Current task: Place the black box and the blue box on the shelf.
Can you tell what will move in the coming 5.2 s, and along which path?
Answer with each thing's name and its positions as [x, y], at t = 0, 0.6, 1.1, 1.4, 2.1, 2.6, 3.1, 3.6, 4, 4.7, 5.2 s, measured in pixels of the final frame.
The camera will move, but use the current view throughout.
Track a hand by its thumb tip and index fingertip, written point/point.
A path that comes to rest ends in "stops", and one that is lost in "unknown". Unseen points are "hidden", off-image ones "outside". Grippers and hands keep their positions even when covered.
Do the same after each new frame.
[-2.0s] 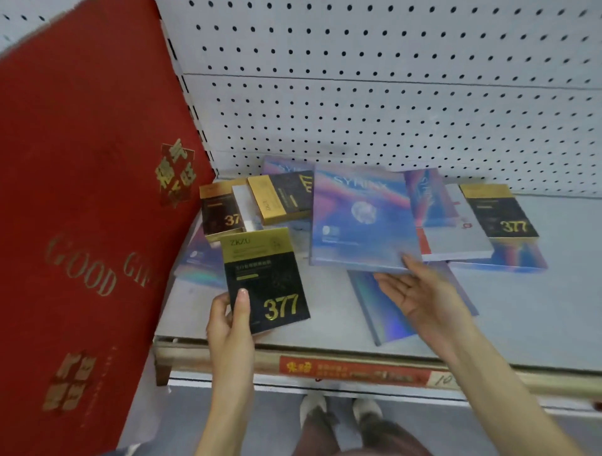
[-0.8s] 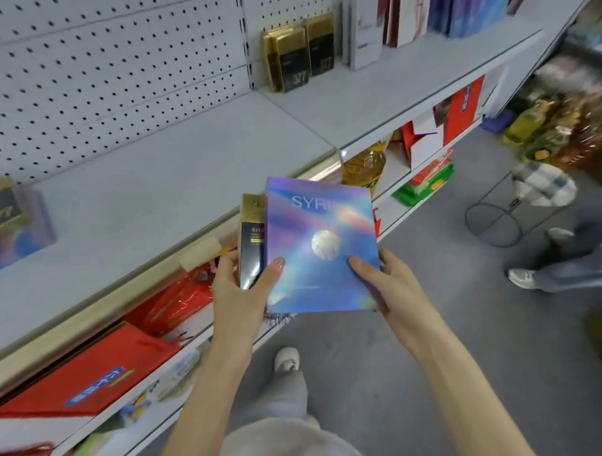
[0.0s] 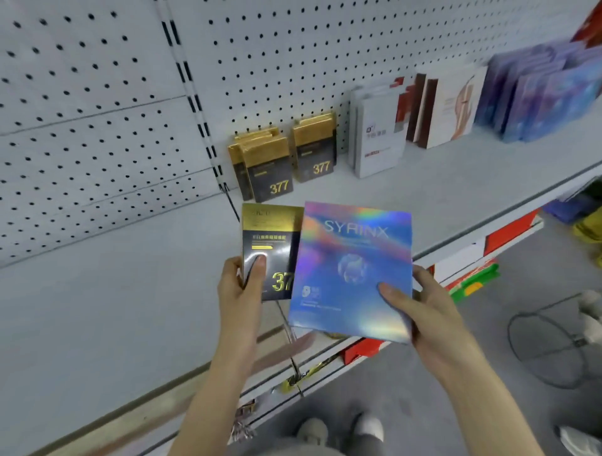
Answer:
black and gold 377 box: [270, 251] [284, 188] [260, 179] [259, 179] [264, 181] [264, 181] [264, 181] [264, 181] [264, 181] [264, 181] hidden
blue holographic SYRINX box: [354, 271] [364, 189] [360, 183] [368, 183] [478, 154] [601, 113] [560, 106] [560, 106] [560, 106] hidden hidden
left hand: [259, 257]/[261, 262] [283, 202]/[276, 200] [257, 190]/[243, 187] [259, 188]/[243, 185] [454, 154]/[441, 152] [569, 127]/[579, 116] [537, 118]/[531, 116] [545, 121]/[529, 122] [547, 212]/[529, 215] outside outside
right hand: [380, 290]/[384, 267] [380, 204]/[381, 190] [376, 196]/[379, 182] [383, 196]/[388, 183] [489, 169]/[491, 160] outside [560, 113]/[568, 99] [561, 131]/[569, 123] [561, 191]/[542, 173] [444, 435]/[399, 399] outside

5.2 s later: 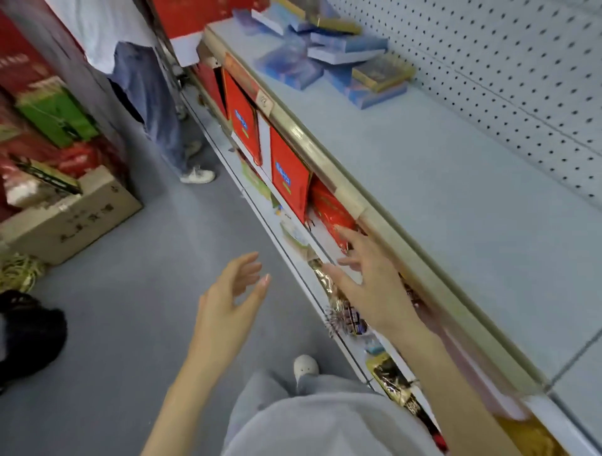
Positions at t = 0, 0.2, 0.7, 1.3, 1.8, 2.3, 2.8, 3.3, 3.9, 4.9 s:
blue holographic SYRINX box: [290, 68] [290, 68] [290, 68] [293, 66] [291, 67] [255, 70] [254, 46] [236, 19] [259, 21] [355, 206]
black and gold 377 box: [337, 24] [337, 24] [337, 24] [337, 24] [337, 24] [337, 24] [337, 24] [340, 27] [320, 36] [360, 266]
left hand: [266, 280]/[263, 259] [271, 250]/[268, 231] [252, 91]/[252, 75] [274, 49]/[272, 41] [270, 46]/[264, 37] [230, 45]/[227, 50] [239, 15]/[244, 25] outside outside [325, 216]/[347, 204]
right hand: [323, 264]/[331, 225] [319, 205]/[328, 173] [310, 91]/[320, 73] [307, 77]/[320, 85] [304, 62]/[314, 62] [278, 49]/[289, 44] [279, 17]/[275, 17] [325, 15]/[323, 19] [293, 23]/[304, 29] [324, 251]/[341, 254]

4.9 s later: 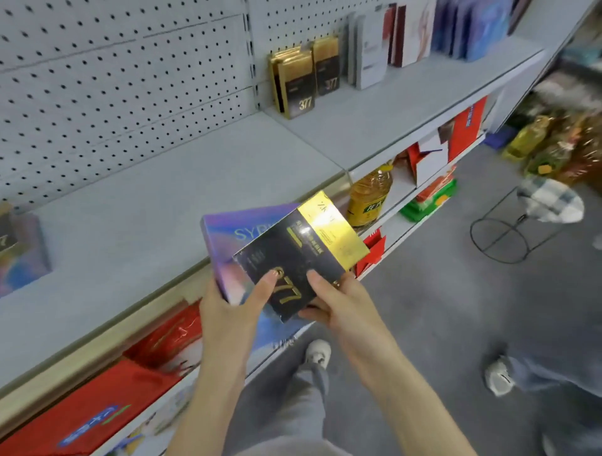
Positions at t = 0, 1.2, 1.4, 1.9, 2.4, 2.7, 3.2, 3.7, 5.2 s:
blue holographic SYRINX box: [240, 259] [357, 99] [355, 95] [354, 94] [355, 93] [355, 94] [427, 59] [500, 31] outside
black and gold 377 box: [301, 256] [366, 93] [348, 72] [331, 71] [332, 72] [336, 68] [343, 69] stops
left hand: [274, 272]/[251, 256] [338, 124]/[329, 134] [337, 122]/[325, 131] [339, 122]/[321, 130] [340, 119]/[321, 130] [338, 121]/[322, 130] [398, 80]/[395, 91] [473, 58]/[464, 67] [523, 23]/[507, 16]
right hand: [308, 273]/[303, 263] [375, 73]/[371, 54] [357, 51]/[346, 39] [337, 43]/[335, 36] [338, 49]/[332, 34] [341, 41]/[339, 32] [419, 93]/[410, 90] [490, 62]/[492, 56] [517, 33]/[519, 23]

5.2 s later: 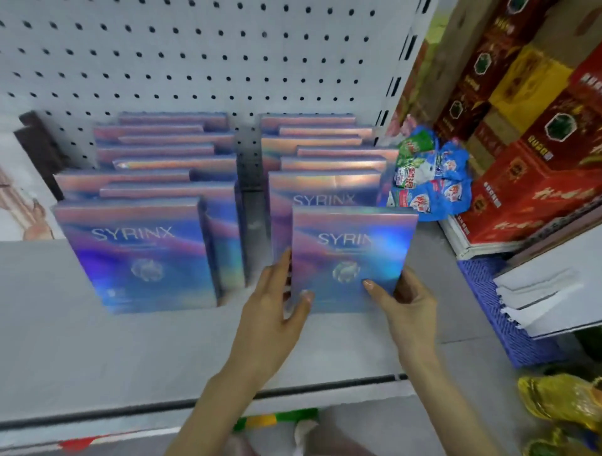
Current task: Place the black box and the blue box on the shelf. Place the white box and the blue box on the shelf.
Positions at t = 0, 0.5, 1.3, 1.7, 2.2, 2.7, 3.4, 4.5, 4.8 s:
blue holographic SYRINX box: [350, 260] [351, 232] [276, 263] stops
left hand: [314, 289]/[295, 245] [318, 281]/[314, 231] outside outside outside unknown
right hand: [365, 285]/[376, 265] [364, 256]/[379, 248] outside outside outside unknown

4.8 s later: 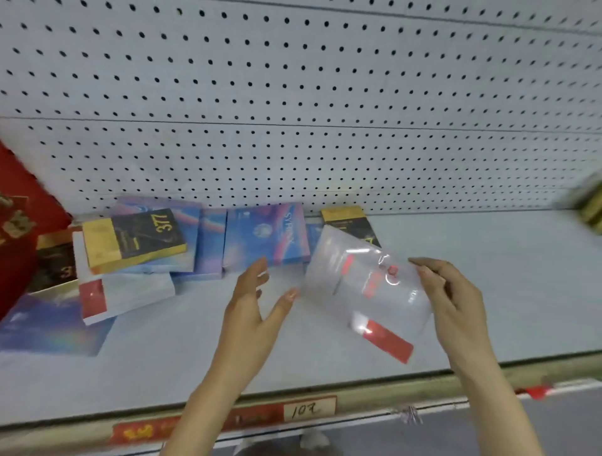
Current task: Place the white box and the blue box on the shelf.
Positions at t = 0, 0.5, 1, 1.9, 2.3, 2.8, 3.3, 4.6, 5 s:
white box with red corner: [369, 291] [234, 357] [140, 331] [520, 426] outside outside outside outside outside
blue holographic SYRINX box: [267, 235] [267, 235] [265, 232] outside outside outside outside outside outside
left hand: [293, 292]/[269, 256] [209, 336]/[209, 345] [102, 339]/[115, 334] outside outside outside outside outside outside
right hand: [421, 268]/[410, 265] [274, 262]/[270, 269] [252, 238]/[262, 244] outside outside outside outside outside outside

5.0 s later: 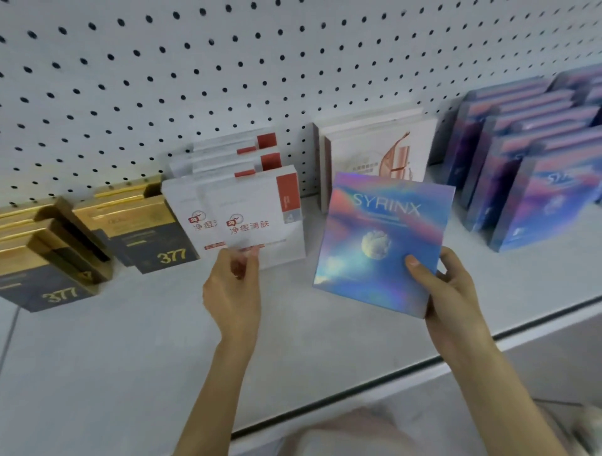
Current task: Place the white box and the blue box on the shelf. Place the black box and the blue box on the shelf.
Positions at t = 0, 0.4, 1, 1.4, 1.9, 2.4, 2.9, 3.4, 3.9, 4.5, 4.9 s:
blue holographic SYRINX box: [384, 244] [479, 258] [564, 226] [549, 211] [551, 211] hidden hidden hidden hidden hidden hidden
left hand: [249, 248]/[248, 264] [443, 269]/[421, 266] [524, 249]/[532, 243] [529, 230]/[518, 228] [517, 298]/[497, 283] outside outside outside unknown
right hand: [410, 260]/[415, 248] [511, 272]/[505, 255] [578, 238]/[595, 220] [563, 220]/[586, 210] [579, 254]/[598, 237] outside outside outside outside outside outside

